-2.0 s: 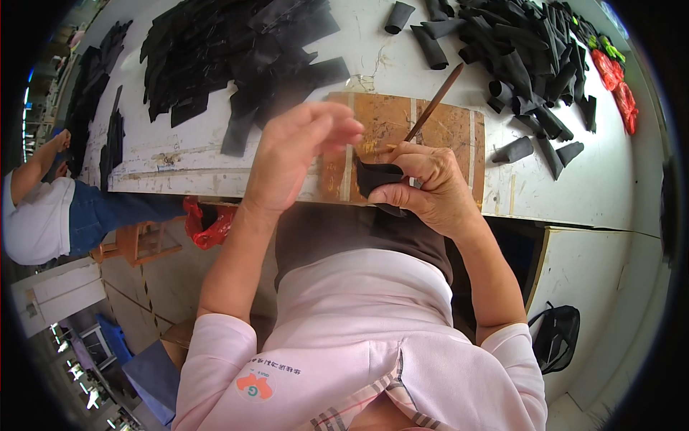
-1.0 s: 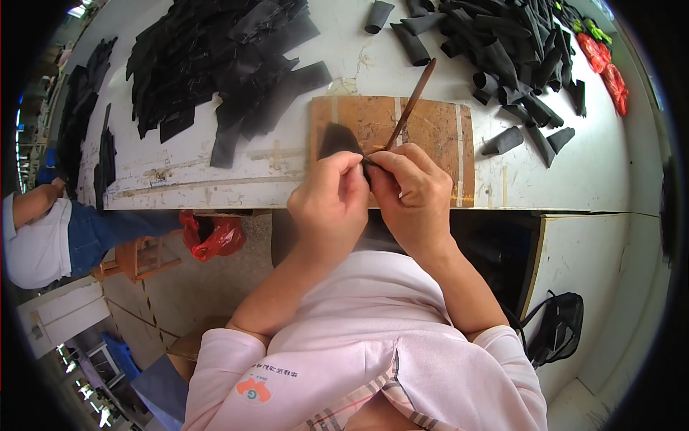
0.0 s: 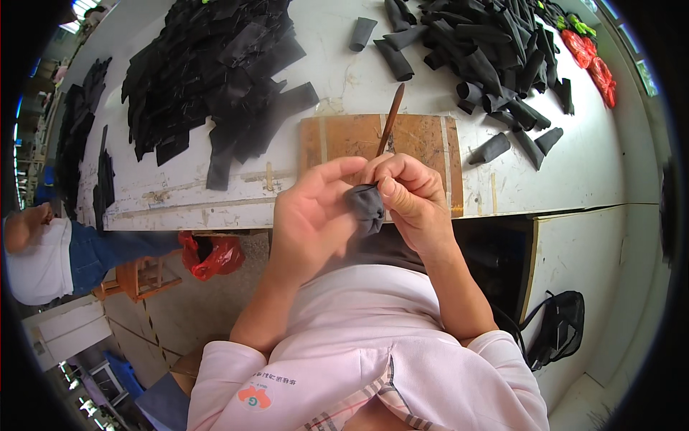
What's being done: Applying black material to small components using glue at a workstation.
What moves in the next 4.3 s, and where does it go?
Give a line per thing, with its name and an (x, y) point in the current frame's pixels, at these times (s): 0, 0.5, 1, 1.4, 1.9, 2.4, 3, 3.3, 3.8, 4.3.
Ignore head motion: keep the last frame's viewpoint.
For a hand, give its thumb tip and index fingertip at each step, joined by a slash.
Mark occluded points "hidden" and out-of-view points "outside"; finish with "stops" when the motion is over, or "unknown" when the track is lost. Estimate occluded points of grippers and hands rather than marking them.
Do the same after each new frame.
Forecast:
black fabric sleeve: (366, 207) (374, 90) (404, 121) (407, 124) (394, 109) (416, 114) (385, 116) outside hidden hidden
black fabric sleeve: hidden hidden hidden hidden hidden hidden (283, 86) (302, 97) (288, 137) (292, 140)
left hand: (368, 223)/(377, 169) (343, 87)/(383, 50) (395, 125)/(387, 90) (392, 122)/(398, 108) (408, 123)/(403, 94) (419, 118)/(412, 106) (355, 97)/(368, 97) (298, 106)/(292, 98) (270, 102)/(266, 96) (278, 129)/(265, 126)
right hand: (380, 182)/(380, 188) (413, 63)/(410, 96) (392, 107)/(389, 121) (416, 115)/(405, 114) (393, 148)/(395, 145) (393, 142)/(395, 128) (378, 150)/(387, 148) (476, 7)/(447, 33) (335, 185)/(349, 195) (322, 162)/(330, 163)

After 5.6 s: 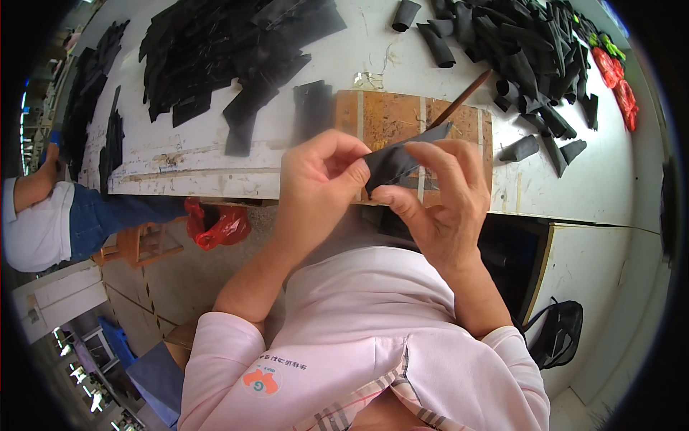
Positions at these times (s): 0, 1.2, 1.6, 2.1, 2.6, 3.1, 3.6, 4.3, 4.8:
black fabric sleeve: (396, 161) (400, 235) (448, 78) (441, 92) (441, 84) (448, 101) (436, 91) stops
left hand: (372, 169)/(373, 164) (388, 252)/(436, 184) (425, 53)/(445, 42) (418, 88)/(435, 80) (423, 77)/(438, 60) (442, 91)/(441, 61) (444, 88)/(449, 76) (437, 65)/(453, 55) (413, 77)/(418, 66)
right hand: (390, 177)/(411, 152) (439, 193)/(429, 200) (481, 60)/(466, 85) (468, 79)/(456, 101) (457, 74)/(447, 99) (453, 94)/(439, 113) (435, 123)/(445, 125) (435, 124)/(439, 119) (424, 128)/(435, 132)

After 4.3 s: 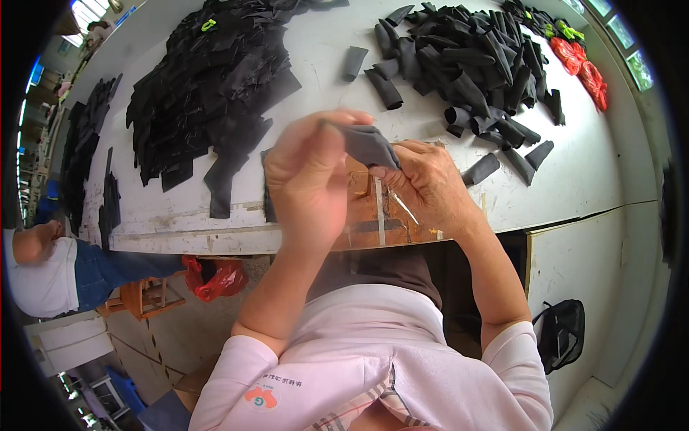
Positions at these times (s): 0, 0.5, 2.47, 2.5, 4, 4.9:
black fabric sleeve: (268, 183) (268, 183) (308, 194) (308, 196) (318, 189) (374, 176)
left hand: (342, 136)/(358, 121) (335, 144)/(340, 132) (294, 181)/(282, 167) (297, 184)/(283, 169) (313, 207)/(309, 191) (365, 160)/(363, 135)
right hand: (373, 175)/(380, 168) (367, 178)/(381, 178) (309, 179)/(319, 179) (308, 178)/(318, 178) (337, 217)/(343, 223) (398, 135)/(405, 147)

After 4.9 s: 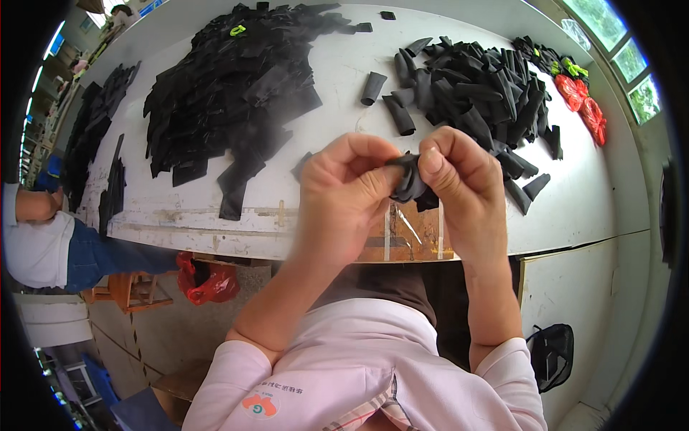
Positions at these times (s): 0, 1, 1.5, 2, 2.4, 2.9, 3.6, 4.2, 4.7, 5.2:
black fabric sleeve: (410, 180) (409, 189) (386, 161) (422, 173) (397, 172) (517, 68) hidden hidden hidden hidden
black fabric sleeve: (303, 167) (303, 167) (303, 167) (303, 167) (303, 167) (326, 182) (315, 177) (315, 180) (321, 233) (358, 218)
left hand: (393, 172)/(393, 150) (392, 176)/(391, 148) (371, 157)/(379, 145) (426, 188)/(427, 177) (389, 154)/(399, 145) (311, 167)/(296, 167) (305, 183)/(301, 180) (290, 156)/(294, 154) (308, 206)/(318, 205) (348, 239)/(344, 233)
right hand: (422, 154)/(425, 165) (412, 156)/(404, 177) (393, 181)/(402, 172) (395, 196)/(399, 198) (384, 199)/(393, 196) (488, 74)/(451, 97) (326, 167)/(334, 161) (331, 166)/(331, 160) (336, 221)/(336, 177) (346, 248)/(361, 226)

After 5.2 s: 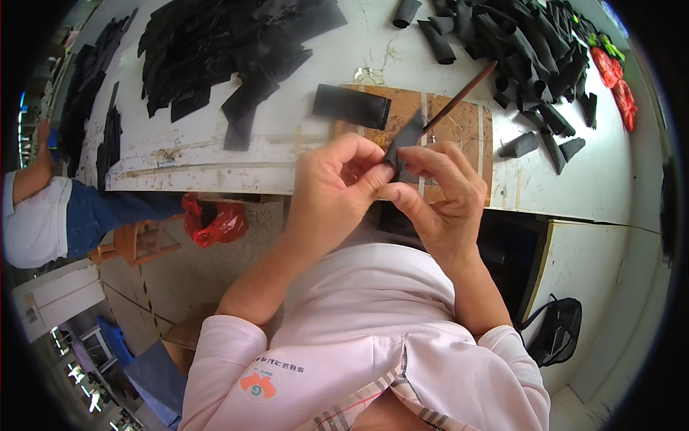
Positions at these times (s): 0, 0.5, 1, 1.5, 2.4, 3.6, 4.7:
black fabric sleeve: (404, 147) (393, 152) (395, 152) (429, 185) (443, 92) (467, 98) hidden
black fabric sleeve: (351, 107) (351, 107) (351, 107) (351, 107) (351, 107) (351, 107) (367, 108)
left hand: (388, 172)/(383, 164) (384, 166)/(383, 142) (374, 161)/(372, 133) (426, 208)/(431, 164) (409, 77)/(432, 63) (479, 116)/(479, 104) (363, 84)/(357, 73)
right hand: (387, 183)/(407, 156) (400, 159)/(403, 159) (410, 145)/(404, 163) (447, 164)/(442, 174) (448, 84)/(449, 116) (425, 142)/(445, 124) outside/(522, 14)

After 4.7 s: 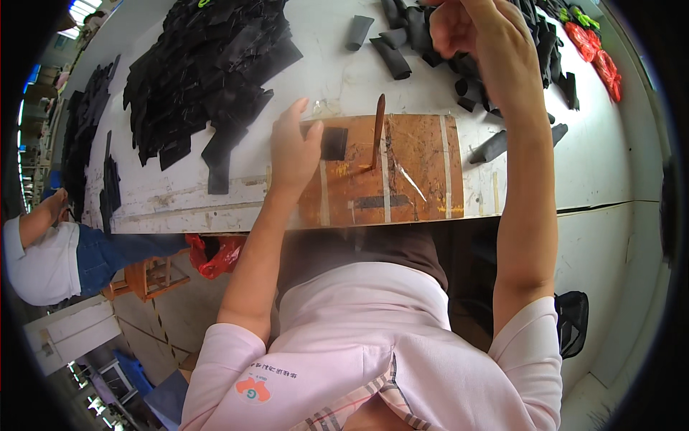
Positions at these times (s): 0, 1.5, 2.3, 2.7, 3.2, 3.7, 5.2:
black fabric sleeve: (325, 142) (350, 227) (361, 248) (355, 246) (339, 198) (338, 170) (369, 100)
left hand: (316, 121)/(309, 111) (316, 199)/(328, 200) (334, 226)/(334, 223) (334, 225)/(338, 225) (330, 211)/(325, 206) (325, 203)/(319, 176) (325, 93)/(362, 51)
right hand: outside/(440, 15) (342, 203)/(341, 190) (349, 228)/(352, 219) (345, 233)/(353, 224) (340, 210)/(345, 199) (344, 202)/(346, 204) (398, 59)/(391, 98)

